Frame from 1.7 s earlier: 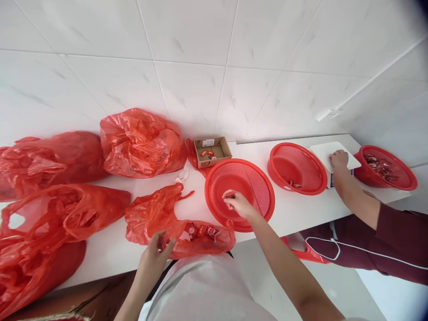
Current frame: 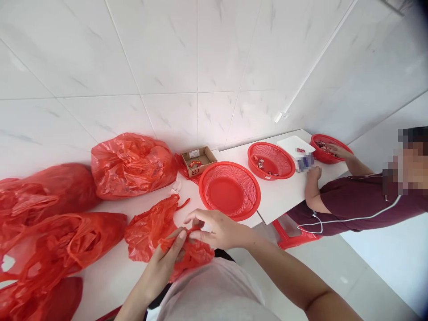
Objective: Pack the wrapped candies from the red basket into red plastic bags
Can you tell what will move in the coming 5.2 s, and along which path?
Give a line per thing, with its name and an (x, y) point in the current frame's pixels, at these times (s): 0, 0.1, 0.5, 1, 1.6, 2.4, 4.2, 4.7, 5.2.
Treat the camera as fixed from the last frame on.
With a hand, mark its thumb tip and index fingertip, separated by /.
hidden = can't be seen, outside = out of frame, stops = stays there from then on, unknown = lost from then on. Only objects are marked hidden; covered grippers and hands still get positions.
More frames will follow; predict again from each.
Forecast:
red plastic bag: (192, 252) (192, 247) (190, 243) (193, 229) (202, 248) (186, 233) hidden hidden hidden
left hand: (186, 232)/(190, 243) (185, 232)/(192, 245) (178, 248)/(190, 249) (168, 254)/(174, 251) (195, 233)/(196, 242) (185, 234)/(186, 228) unknown
right hand: (191, 236)/(184, 227) (199, 240)/(193, 235) (192, 225)/(181, 221) (215, 198)/(216, 205) (177, 222)/(179, 226) (195, 230)/(186, 218) (187, 223)/(189, 228) (256, 190)/(255, 189) unknown

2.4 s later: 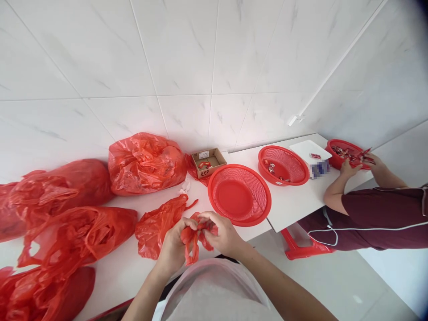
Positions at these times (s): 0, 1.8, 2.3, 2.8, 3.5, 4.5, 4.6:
round red plastic basket: (284, 166) (284, 166) (284, 166) (284, 166) (277, 154) (238, 190) (238, 190)
orange wrapped candy: hidden hidden hidden hidden (262, 162) (227, 201) (227, 201)
dark red wrapped candies: hidden hidden hidden (286, 170) (286, 159) (247, 194) (247, 194)
red and white wrapped candies: hidden hidden hidden hidden (276, 149) (243, 187) (243, 187)
small orange wrapped candy: hidden hidden hidden hidden (257, 145) (222, 181) (222, 181)
right hand: (206, 233)/(197, 220) (197, 225)/(198, 230) (267, 195)/(266, 195) unknown

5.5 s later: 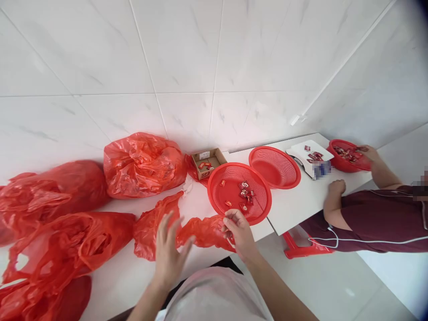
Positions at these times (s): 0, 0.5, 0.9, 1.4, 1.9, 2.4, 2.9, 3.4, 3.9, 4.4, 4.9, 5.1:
red plastic bag: (202, 232) (202, 224) (204, 237) (204, 249) (219, 241) (228, 249) (229, 249) (211, 242) (216, 242) (216, 242) (210, 243) (210, 242)
dark red wrapped candies: (248, 199) (248, 199) (248, 199) (248, 199) (248, 199) (248, 199) (248, 199) (248, 199) (249, 197) (247, 206) (208, 237) (208, 241)
left hand: (188, 234)/(183, 220) (175, 238)/(181, 217) (188, 240)/(187, 241) (178, 237)/(175, 232) (195, 239)/(192, 234) (205, 244)/(203, 244) (208, 241)/(204, 245) (190, 249)/(191, 227) (194, 248)/(190, 231) (197, 246)/(190, 230) (194, 249)/(190, 228) (193, 251)/(191, 230)
right hand: (225, 217)/(228, 216) (230, 213)/(232, 210) (229, 233)/(222, 233) (228, 262)/(219, 254) (231, 207)/(237, 198) (232, 204)/(232, 200) (229, 202)/(229, 202) (224, 239)/(217, 234) (247, 199)/(250, 190) (241, 201)/(240, 200) (212, 241)/(209, 225) (228, 212)/(225, 207)

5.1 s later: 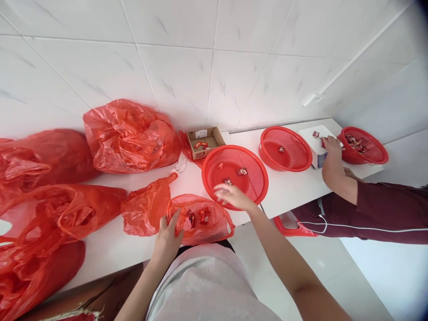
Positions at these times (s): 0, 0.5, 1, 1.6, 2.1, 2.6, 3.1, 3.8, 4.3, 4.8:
red plastic bag: (199, 220) (199, 220) (200, 219) (194, 218) (194, 219) (191, 227) (189, 245) (192, 256) (177, 267) (174, 247)
red and white wrapped candies: (235, 177) (229, 180) (213, 194) (187, 213) (187, 213) (187, 213) hidden hidden hidden hidden
small orange wrapped candy: (221, 165) (221, 165) (221, 165) (221, 165) (210, 183) hidden hidden hidden hidden hidden
left hand: (179, 228)/(178, 209) (181, 229)/(176, 213) (178, 227)/(171, 209) (168, 234)/(165, 220) (171, 230)/(161, 219) (163, 234)/(165, 232) (154, 257)/(150, 265) outside (189, 237)/(194, 240) (183, 241)/(187, 245)
right hand: (218, 195)/(216, 189) (225, 185)/(231, 175) (210, 197)/(209, 197) (220, 169)/(217, 163) (209, 186)/(207, 184) (215, 229)/(215, 215) (220, 214)/(219, 204) (220, 213)/(215, 206) (163, 258)/(155, 244) (183, 234)/(178, 227)

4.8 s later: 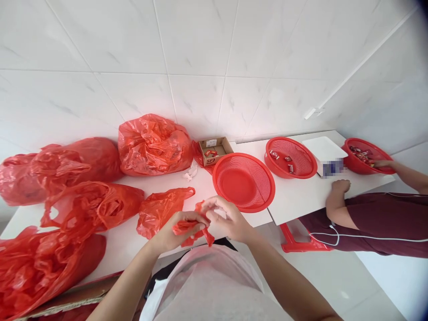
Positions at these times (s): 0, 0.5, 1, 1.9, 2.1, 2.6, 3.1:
red plastic bag: (197, 227) (201, 227) (200, 218) (208, 230) (199, 221) (200, 215) (199, 228)
left hand: (205, 223)/(207, 230) (191, 225)/(200, 218) (189, 223)/(198, 208) (202, 216)/(205, 227) (198, 210)/(202, 217) (196, 220)/(198, 215) (191, 222)/(197, 222)
right hand: (206, 215)/(201, 211) (200, 208)/(192, 201) (211, 193)/(214, 203) (200, 201)/(198, 196) (206, 203)/(205, 192) (208, 217)/(208, 217) (204, 221)/(202, 221)

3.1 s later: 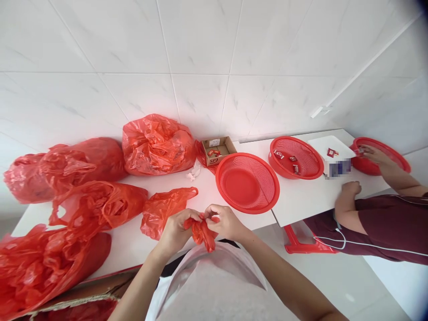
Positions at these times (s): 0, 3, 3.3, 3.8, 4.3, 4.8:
red plastic bag: (163, 210) (163, 210) (163, 210) (163, 210) (163, 210) (176, 222)
round red plastic basket: (296, 158) (296, 158) (300, 151) (266, 151) (246, 187) (244, 185)
round red plastic basket: (247, 183) (247, 183) (251, 180) (280, 156) stops
left hand: (194, 223)/(200, 223) (219, 190)/(210, 187) (237, 185)/(221, 185) (250, 184)/(248, 179) (178, 226)/(177, 217) (171, 214)/(172, 211)
right hand: (207, 223)/(205, 223) (288, 173)/(294, 171) (302, 164)/(307, 165) (293, 178)/(296, 175) (257, 216)/(259, 207) (191, 229)/(186, 231)

